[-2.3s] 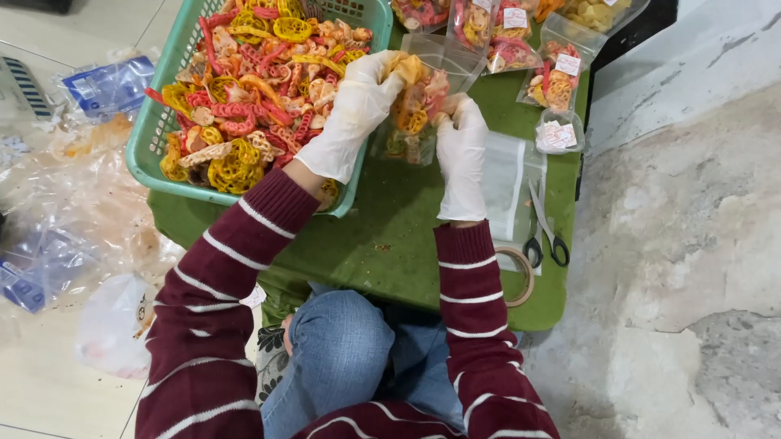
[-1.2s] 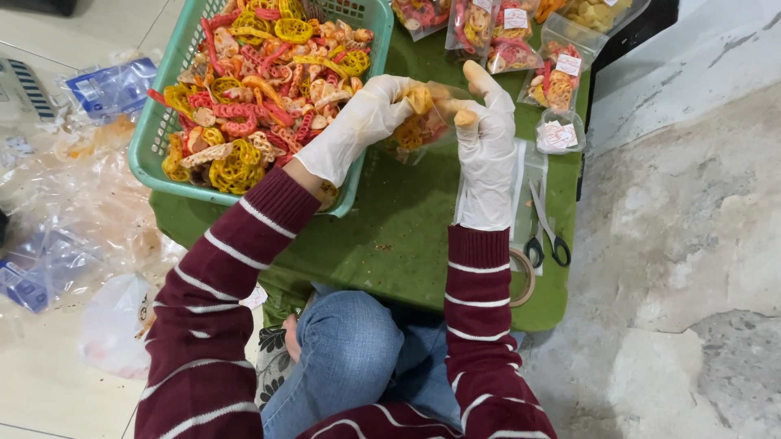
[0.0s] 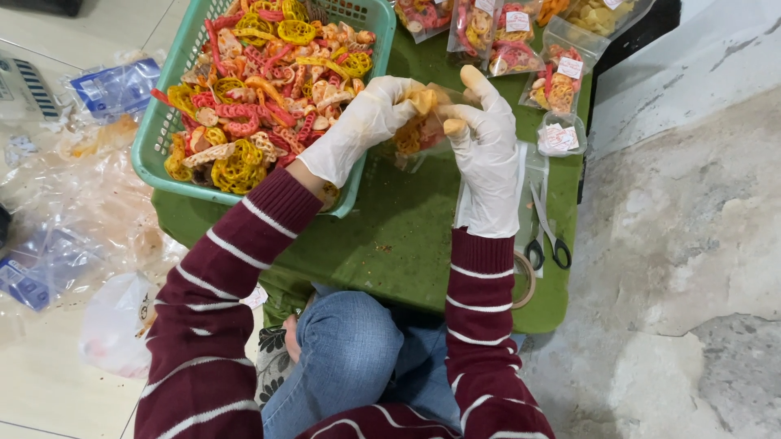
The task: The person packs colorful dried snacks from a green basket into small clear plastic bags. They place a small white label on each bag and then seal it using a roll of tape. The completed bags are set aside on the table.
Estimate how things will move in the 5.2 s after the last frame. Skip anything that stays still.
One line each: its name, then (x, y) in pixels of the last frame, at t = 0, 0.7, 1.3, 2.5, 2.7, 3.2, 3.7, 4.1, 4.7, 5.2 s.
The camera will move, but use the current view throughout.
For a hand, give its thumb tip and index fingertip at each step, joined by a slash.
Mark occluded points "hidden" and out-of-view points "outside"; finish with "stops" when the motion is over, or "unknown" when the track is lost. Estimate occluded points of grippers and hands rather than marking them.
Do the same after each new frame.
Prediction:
small clear zip bag of colorful snacks: (423, 126) (411, 138) (411, 143) (434, 115) (431, 113) (431, 113) (427, 120) (453, 106) (436, 111) (436, 111)
left hand: (426, 97)/(434, 103) (415, 108)/(435, 110) (430, 98)/(419, 119) (412, 88)/(421, 92) (408, 92)/(412, 92) (412, 96)/(406, 92) (406, 102)/(414, 96) (419, 87)/(417, 92) (312, 31)/(304, 24) (296, 79)/(313, 65)
right hand: (453, 126)/(439, 107) (449, 125)/(434, 130) (443, 134)/(430, 133) (483, 114)/(478, 111) (470, 104)/(464, 102) (475, 122)/(465, 111) (456, 101)/(458, 100) (491, 100)/(488, 99) (471, 113)/(467, 108) (470, 114)/(467, 108)

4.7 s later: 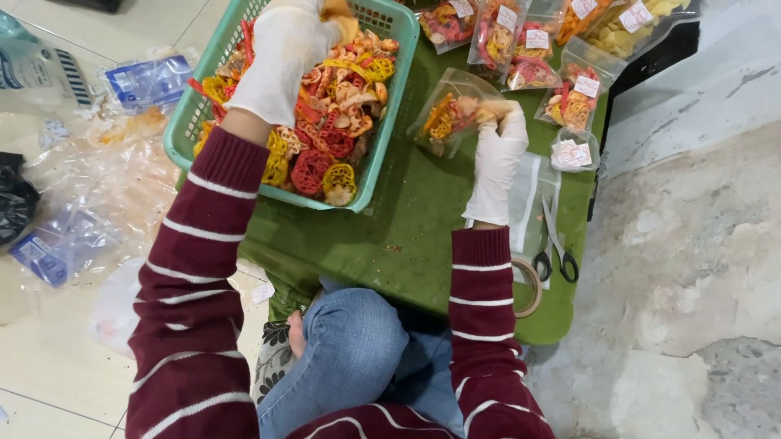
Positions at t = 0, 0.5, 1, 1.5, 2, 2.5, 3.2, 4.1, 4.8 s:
handful of dried snack pieces: hidden hidden hidden hidden hidden (472, 71) (475, 88) (478, 111) (473, 105)
left hand: (342, 33)/(334, 26) (323, 77)/(339, 66) (320, 66)/(327, 47) (323, 65)/(323, 54) (327, 49)/(322, 44) (450, 59)/(475, 54) (466, 88)/(478, 75) (467, 96)/(475, 98) (479, 90)/(471, 74)
right hand: (488, 118)/(485, 113) (487, 119)/(485, 112) (484, 116)/(483, 114) (482, 114)/(481, 112) (485, 118)/(481, 112) (485, 114)/(480, 111) (480, 111)/(478, 108) (480, 116)/(480, 107) (497, 109)/(508, 91)

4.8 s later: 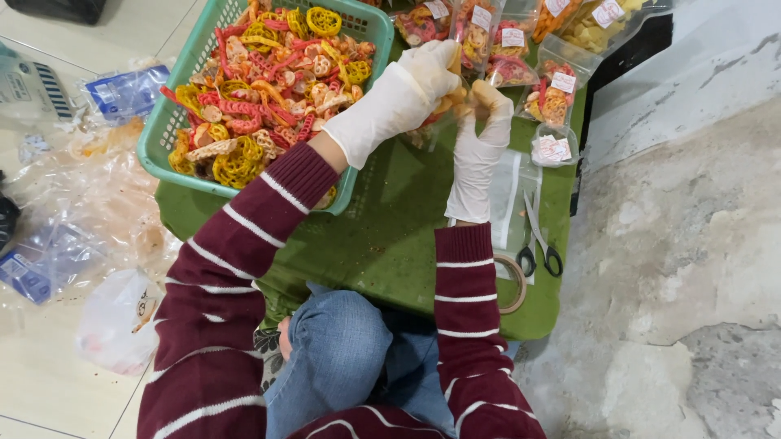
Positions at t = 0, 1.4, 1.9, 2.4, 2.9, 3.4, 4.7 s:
small clear zip bag of colorful snacks: (437, 116) (426, 123) (419, 120) (416, 123) (418, 124) (418, 130) (426, 138)
left hand: (452, 89)/(443, 74) (398, 102)/(415, 98) (403, 94)/(416, 82) (410, 98)/(424, 86) (409, 101)/(427, 88) (418, 97)/(430, 83) (421, 101)/(426, 96)
right hand: (468, 106)/(477, 88) (478, 122)/(460, 101) (479, 97)/(466, 94) (432, 101)/(431, 95) (449, 98)/(444, 101) (436, 112)/(432, 112) (456, 116)/(444, 114)

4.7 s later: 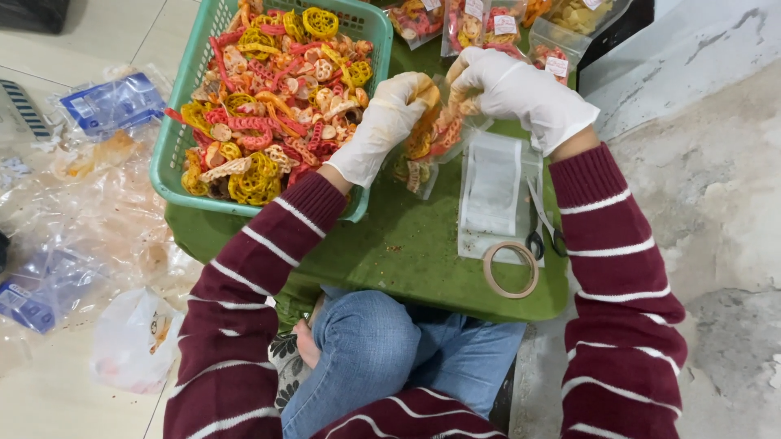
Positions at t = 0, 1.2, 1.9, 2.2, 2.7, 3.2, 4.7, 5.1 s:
small clear zip bag of colorful snacks: (433, 137) (427, 136) (426, 140) (425, 139) (415, 146) (416, 146) (421, 133) (432, 119)
left hand: (424, 99)/(429, 94) (439, 99)/(437, 101) (438, 102)/(437, 103) (433, 105)/(441, 96) (435, 110)/(446, 109) (433, 109)/(446, 108) (426, 96)/(444, 82) (436, 92)/(443, 81)
right hand: (464, 114)/(453, 113) (460, 124)/(447, 121) (454, 118)/(452, 122) (448, 120)/(449, 114) (437, 138)/(443, 126) (443, 139)/(452, 124) (456, 139)/(449, 119) (458, 109)/(448, 100)

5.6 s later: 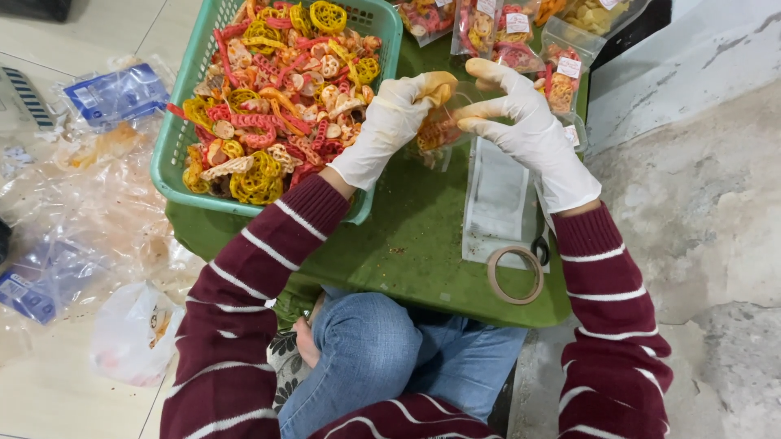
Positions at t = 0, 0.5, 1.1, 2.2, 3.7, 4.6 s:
left hand: (426, 95)/(449, 77) (442, 104)/(455, 89) (447, 99)/(460, 95) (437, 106)/(454, 101) (424, 102)/(449, 95) (418, 70)/(434, 75)
right hand: (464, 124)/(456, 113) (458, 144)/(444, 134) (452, 139)/(445, 130) (448, 142)/(468, 156) (459, 141)/(451, 140) (442, 153)/(455, 132)

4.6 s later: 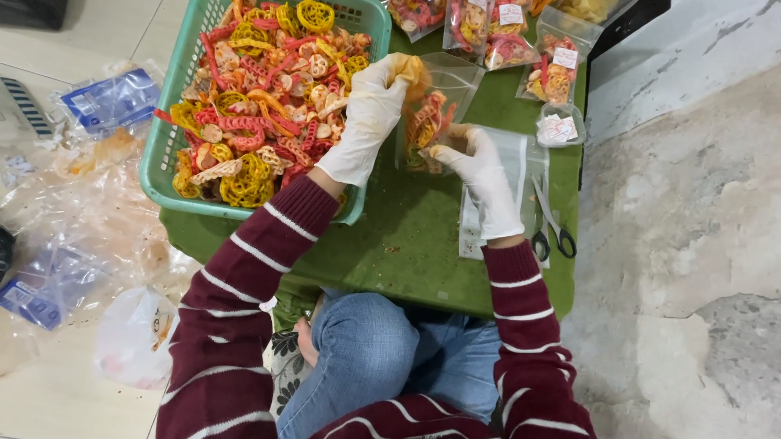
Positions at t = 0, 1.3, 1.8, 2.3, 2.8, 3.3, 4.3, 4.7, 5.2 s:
small clear zip bag of colorful snacks: (432, 119) (437, 134) (435, 133) (429, 156) (433, 156) (437, 159) (443, 171) stops
left hand: (406, 69)/(422, 73) (416, 92)/(418, 95) (442, 127)/(447, 93) (446, 137)/(450, 126) (450, 128)/(449, 120) (449, 123)/(444, 122) (445, 130)/(443, 131) (450, 137)/(447, 134) (443, 130)/(441, 129)
right hand: (434, 152)/(447, 130) (444, 149)/(456, 154) (433, 149)/(445, 142) (458, 128)/(460, 118) (458, 130)/(462, 126) (474, 131)/(473, 129) (462, 134)/(467, 139) (452, 140)/(459, 141) (461, 134)/(465, 140)

